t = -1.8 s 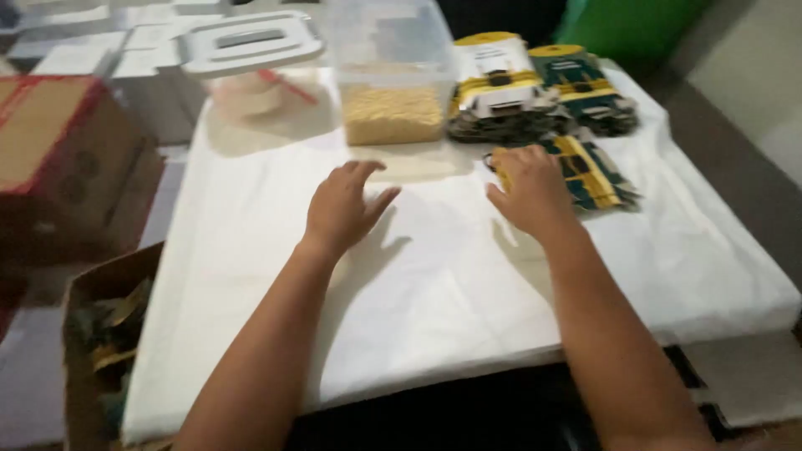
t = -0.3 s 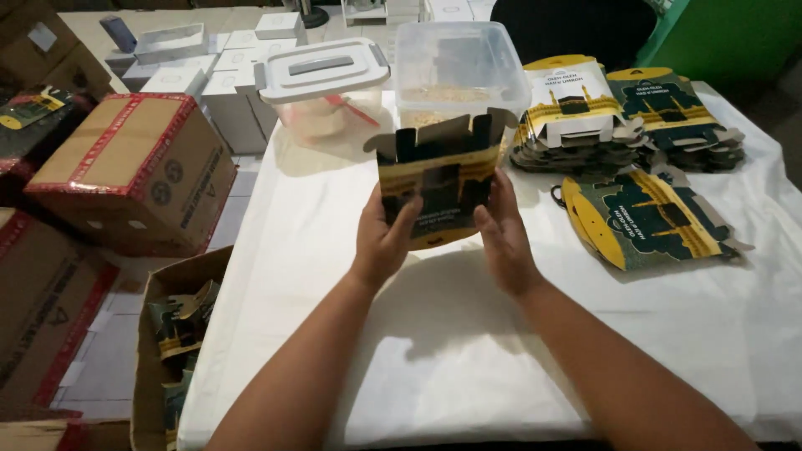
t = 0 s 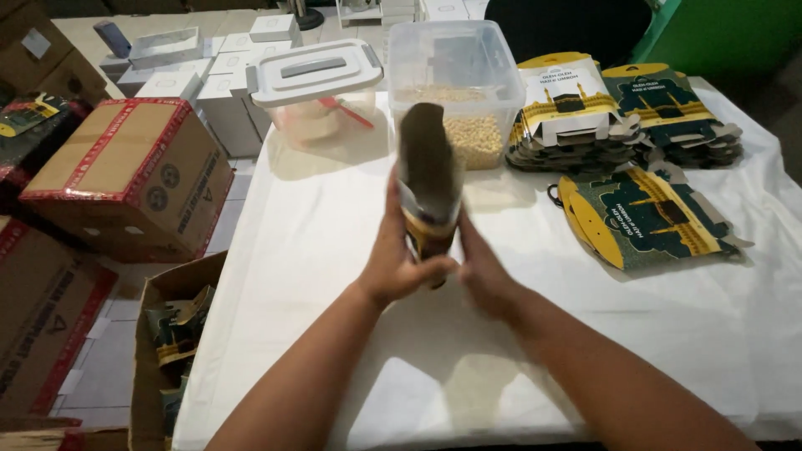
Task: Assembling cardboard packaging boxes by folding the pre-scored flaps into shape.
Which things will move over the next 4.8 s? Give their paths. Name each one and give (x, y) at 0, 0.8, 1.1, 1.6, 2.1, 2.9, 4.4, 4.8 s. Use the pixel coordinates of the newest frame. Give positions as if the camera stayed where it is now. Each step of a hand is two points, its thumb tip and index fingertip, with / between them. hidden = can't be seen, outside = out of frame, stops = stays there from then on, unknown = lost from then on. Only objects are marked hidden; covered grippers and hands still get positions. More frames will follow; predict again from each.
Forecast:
green and yellow cardboard gift box: (429, 194) (457, 221) (453, 225) (449, 220) (442, 217) (450, 213) (466, 210) (456, 214)
left hand: (453, 266)/(392, 159) (459, 249)/(423, 202) (438, 234)/(438, 216) (412, 212)/(421, 194) (461, 246)/(464, 223) (452, 256)/(442, 243) (455, 257)/(468, 233) (453, 241)/(460, 231)
right hand: (442, 263)/(448, 189) (471, 223)/(468, 186) (463, 224)/(450, 208) (502, 222)/(471, 203) (461, 257)/(480, 210) (460, 250)/(461, 236) (477, 246)/(467, 237) (464, 242)/(479, 233)

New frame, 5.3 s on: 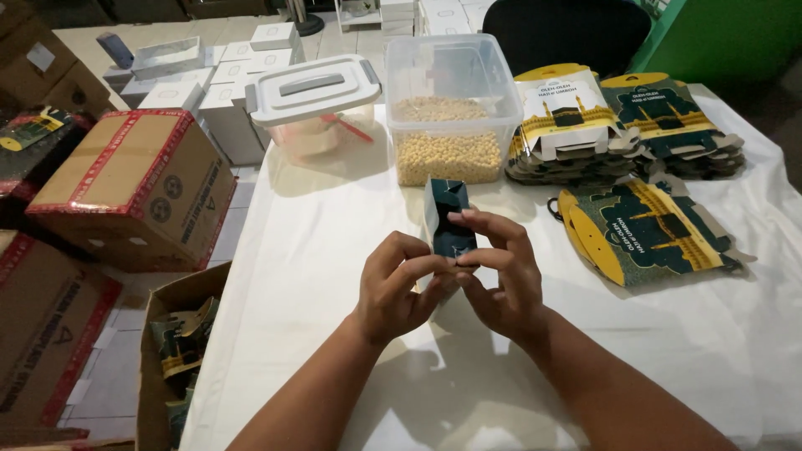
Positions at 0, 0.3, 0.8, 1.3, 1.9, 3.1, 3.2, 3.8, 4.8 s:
green and yellow cardboard gift box: (449, 238) (440, 225) (451, 232) (459, 233) (455, 231) (432, 229) (431, 229) (442, 218) (451, 253)
left hand: (453, 271)/(456, 260) (457, 264)/(420, 227) (434, 245)/(417, 226) (448, 256)/(444, 229) (454, 255)/(446, 235) (444, 255)/(440, 242) (440, 252)/(436, 240) (419, 238)/(406, 216) (473, 303)/(452, 234)
right hand: (454, 274)/(458, 259) (449, 311)/(433, 245) (499, 240)/(495, 228) (449, 247)/(467, 246) (455, 243)/(466, 253) (454, 242)/(441, 219) (447, 251)/(444, 213) (476, 234)/(484, 200) (492, 323)/(463, 219)

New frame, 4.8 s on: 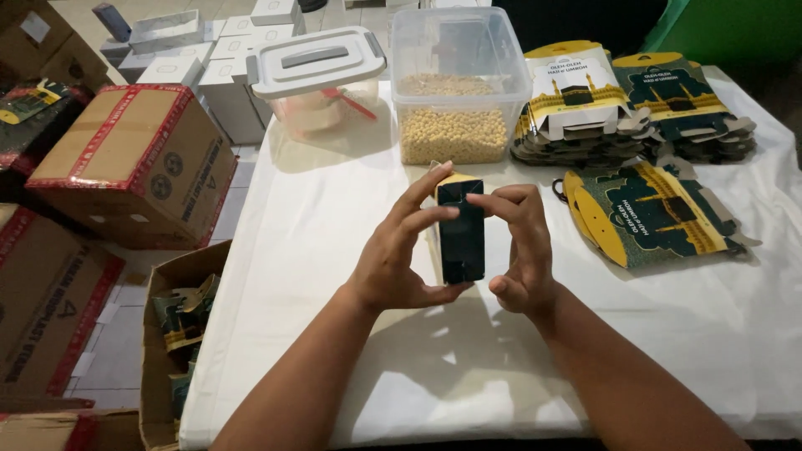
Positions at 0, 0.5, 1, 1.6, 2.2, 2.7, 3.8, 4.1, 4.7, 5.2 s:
green and yellow cardboard gift box: (457, 229) (445, 219) (458, 222) (448, 192) (449, 217) (449, 214) (465, 199) (447, 198) (428, 193) (452, 211)
left hand: (478, 281)/(460, 209) (464, 264)/(438, 220) (473, 267)/(443, 226) (446, 236)/(414, 162) (456, 247)/(436, 195) (453, 250)/(435, 200) (427, 206)/(379, 156) (467, 268)/(418, 159) (455, 237)/(378, 151) (444, 240)/(431, 169)
right hand: (497, 299)/(471, 196) (462, 260)/(479, 236) (465, 231)/(493, 206) (460, 225)/(496, 173) (454, 252)/(471, 182) (453, 242)/(471, 196) (487, 195)/(517, 154) (481, 222)/(475, 154) (477, 200)/(480, 192) (494, 220)/(501, 222)

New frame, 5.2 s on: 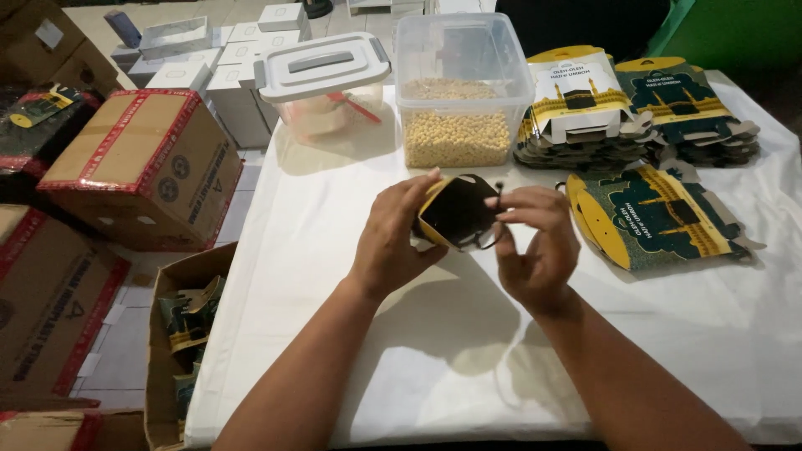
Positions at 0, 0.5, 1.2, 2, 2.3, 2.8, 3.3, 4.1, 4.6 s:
green and yellow cardboard gift box: (454, 212) (443, 209) (433, 209) (434, 207) (432, 217) (432, 214) (434, 218) (411, 209) (103, 254)
left hand: (446, 242)/(433, 170) (455, 242)/(414, 159) (397, 200)/(414, 174) (395, 202)/(394, 183) (393, 202)/(400, 203) (392, 201)/(409, 190) (394, 197)/(405, 165) (407, 239)/(382, 189) (89, 278)/(78, 287)
right hand: (495, 220)/(502, 222) (477, 220)/(477, 208) (466, 215)/(474, 195) (470, 214)/(489, 183) (463, 221)/(474, 210) (401, 258)/(411, 202) (466, 216)/(468, 204) (420, 271)/(428, 225) (431, 265)/(425, 235)

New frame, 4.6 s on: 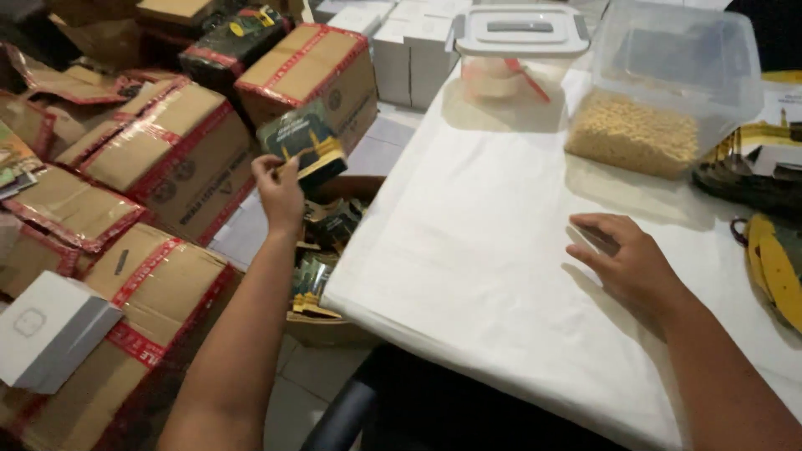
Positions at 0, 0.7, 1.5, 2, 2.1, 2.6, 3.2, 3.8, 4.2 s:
green and yellow cardboard gift box: (783, 269) (783, 269) outside outside (790, 160) (724, 141) (770, 122) (775, 137) (774, 140)
left hand: (290, 160)/(280, 164) (463, 124)/(462, 106) (598, 232)/(596, 210) (602, 196)/(607, 194) (527, 138)/(584, 183) (588, 187)/(592, 164) (618, 246)/(597, 140) (626, 221)/(612, 154) (608, 208)/(620, 190)
right hand: (571, 249)/(572, 221) (565, 247)/(572, 220) outside (754, 193)/(750, 174) (659, 201)/(657, 198) (658, 200)/(667, 162) (645, 229)/(659, 150) (646, 207)/(670, 177) (638, 212)/(629, 186)

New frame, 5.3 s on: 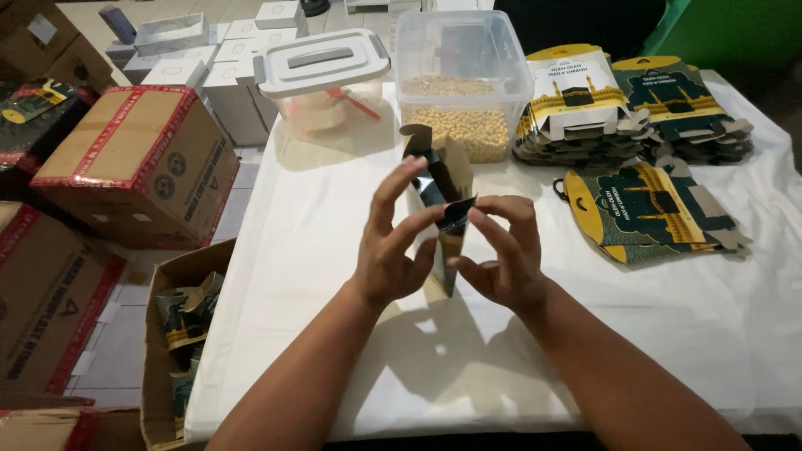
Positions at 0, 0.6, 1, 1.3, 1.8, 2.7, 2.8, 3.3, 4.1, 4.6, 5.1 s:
green and yellow cardboard gift box: (442, 207) (456, 212) (452, 209) (451, 207) (432, 210) (443, 200) (439, 199) (442, 194) (448, 195) (458, 199) (462, 197)
left hand: (441, 232)/(454, 210) (452, 247)/(449, 218) (452, 251)/(447, 231) (450, 251)/(448, 236) (412, 241)/(365, 152) (455, 257)/(454, 227) (448, 248)/(449, 228) (444, 241)/(440, 231) (436, 215)/(414, 191) (440, 221)/(436, 207) (460, 232)/(440, 211)
right hand: (450, 262)/(471, 211) (466, 231)/(477, 226) (461, 239)/(469, 232) (459, 239)/(454, 228) (439, 258)/(472, 225) (460, 241)/(454, 229) (456, 236)/(454, 230) (450, 234)/(445, 224) (463, 275)/(471, 219) (449, 215)/(463, 205) (461, 209)/(466, 211)

